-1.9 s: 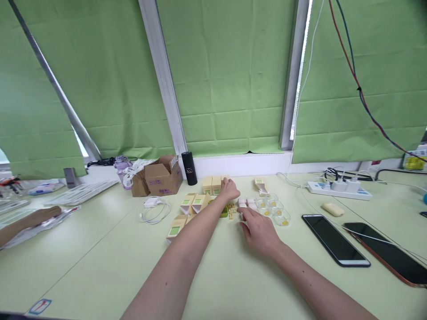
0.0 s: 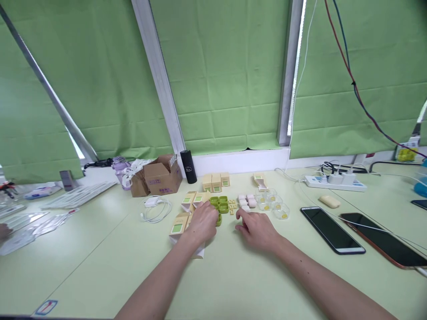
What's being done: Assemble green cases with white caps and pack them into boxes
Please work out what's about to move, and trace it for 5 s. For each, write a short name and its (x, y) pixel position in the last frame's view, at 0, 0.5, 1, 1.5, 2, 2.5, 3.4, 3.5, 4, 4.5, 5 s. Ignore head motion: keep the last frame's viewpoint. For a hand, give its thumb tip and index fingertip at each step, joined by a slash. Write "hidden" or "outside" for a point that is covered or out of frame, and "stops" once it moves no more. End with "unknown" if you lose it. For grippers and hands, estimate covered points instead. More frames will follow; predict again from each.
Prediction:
green plastic case: (219, 219) (231, 219) (236, 214) (235, 212) (235, 210) (237, 208) stops
left hand: (210, 222)/(215, 227) (226, 223)/(230, 228) unknown
right hand: (241, 226)/(239, 220) (241, 225)/(237, 214) (240, 222)/(236, 209) (242, 219)/(239, 204) (241, 217)/(239, 203) (242, 216)/(240, 202) (244, 211)/(241, 202) (242, 215)/(240, 201) stops

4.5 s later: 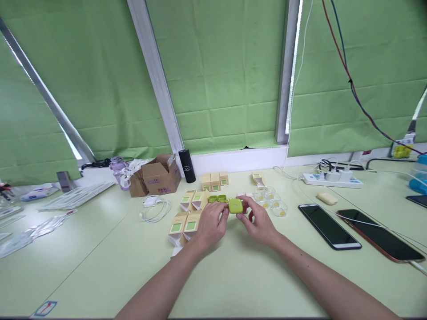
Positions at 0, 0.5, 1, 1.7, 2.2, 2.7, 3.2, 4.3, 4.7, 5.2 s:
green plastic case: (236, 206) (237, 205) (237, 207) (227, 202) (224, 199) (223, 198) (225, 198) (232, 203) stops
small yellow plastic loop: hidden hidden hidden hidden hidden hidden (239, 210) (242, 202) (240, 203) (239, 204)
left hand: (228, 209)/(231, 213) (228, 210)/(230, 209) (228, 212)/(235, 198) (225, 208)/(228, 195) (225, 204)/(222, 190) (225, 203)/(221, 190) (226, 204)/(222, 191) (232, 209)/(229, 197) stops
right hand: (239, 215)/(236, 200) (239, 212)/(237, 201) (239, 212)/(236, 203) (241, 211)/(233, 205) (234, 224)/(230, 220) (233, 222)/(231, 220) (244, 210)/(237, 212) (243, 200)/(241, 203) (242, 203)/(240, 201) (243, 206)/(241, 204)

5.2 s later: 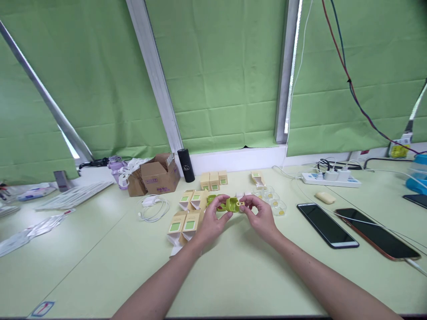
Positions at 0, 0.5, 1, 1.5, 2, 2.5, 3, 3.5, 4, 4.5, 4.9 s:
small yellow plastic loop: (238, 204) (237, 206) hidden hidden hidden hidden hidden (227, 205) (228, 206) stops
left hand: (232, 211)/(229, 198) (234, 214)/(231, 200) (234, 216)/(232, 201) (235, 217)/(233, 202) (235, 217)/(234, 203) (235, 218)/(235, 203) (235, 218)/(234, 203) (231, 213)/(229, 198) (233, 213)/(231, 199) (232, 209)/(232, 210) (232, 209)/(231, 212)
right hand: (241, 205)/(240, 203) (242, 207)/(237, 205) (241, 208)/(237, 208) (241, 208)/(237, 210) (240, 209)/(236, 211) (240, 209)/(236, 212) (239, 210)/(235, 212) (242, 214)/(235, 201) (241, 213)/(234, 197) (242, 214)/(235, 201) (241, 215)/(234, 203)

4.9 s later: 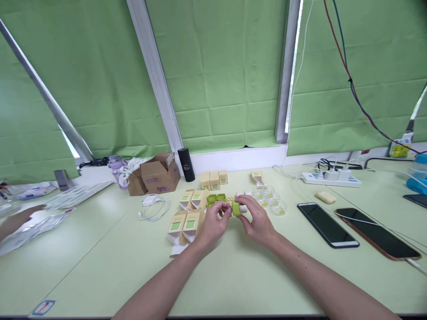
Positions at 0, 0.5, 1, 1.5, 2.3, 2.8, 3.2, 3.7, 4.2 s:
left hand: (232, 208)/(232, 211) (231, 208)/(231, 212) (231, 208)/(230, 212) (228, 205)/(227, 210) (233, 215)/(233, 199) stops

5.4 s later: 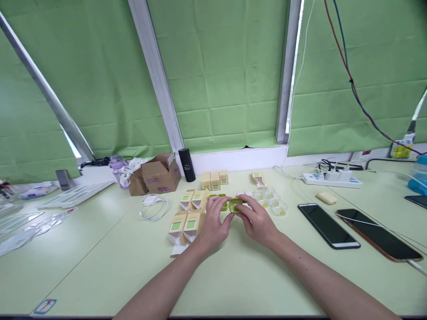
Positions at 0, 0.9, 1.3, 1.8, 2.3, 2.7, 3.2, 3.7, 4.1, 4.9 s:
green plastic case: (236, 205) (237, 201) (237, 209) (233, 205) (228, 202) stops
small yellow plastic loop: hidden hidden hidden (229, 207) (222, 202) (221, 202) hidden hidden hidden hidden
left hand: (232, 212)/(232, 199) (230, 210)/(232, 197) (232, 216)/(239, 202) (232, 213)/(233, 201) (231, 208)/(227, 194) (231, 209)/(225, 194) (231, 209)/(224, 195) stops
right hand: (241, 212)/(234, 209) (243, 205)/(240, 204) (242, 203)/(241, 207) (247, 200)/(243, 203) (251, 207)/(246, 202) (247, 210)/(243, 203) (247, 210)/(244, 206) (245, 203)/(245, 200) (248, 198)/(245, 200) (245, 207)/(246, 198)

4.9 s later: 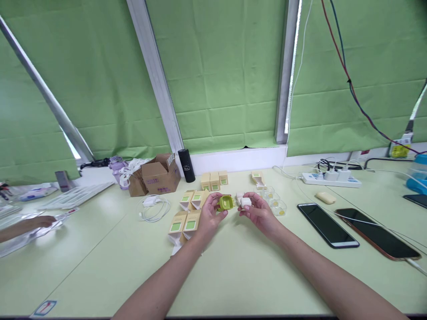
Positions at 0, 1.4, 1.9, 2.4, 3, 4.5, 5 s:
white cap: (246, 203) (237, 206) (237, 207) (238, 206) (238, 205) (235, 210) (235, 209)
left hand: (230, 211)/(222, 197) (230, 215)/(230, 200) (232, 217)/(232, 202) (233, 216)/(231, 202) (234, 212)/(233, 197) stops
right hand: (244, 207)/(245, 198) (238, 208)/(238, 205) (237, 208)/(237, 207) (237, 207)/(234, 199) (239, 204)/(237, 201) (236, 214)/(228, 203) (237, 213)/(229, 204)

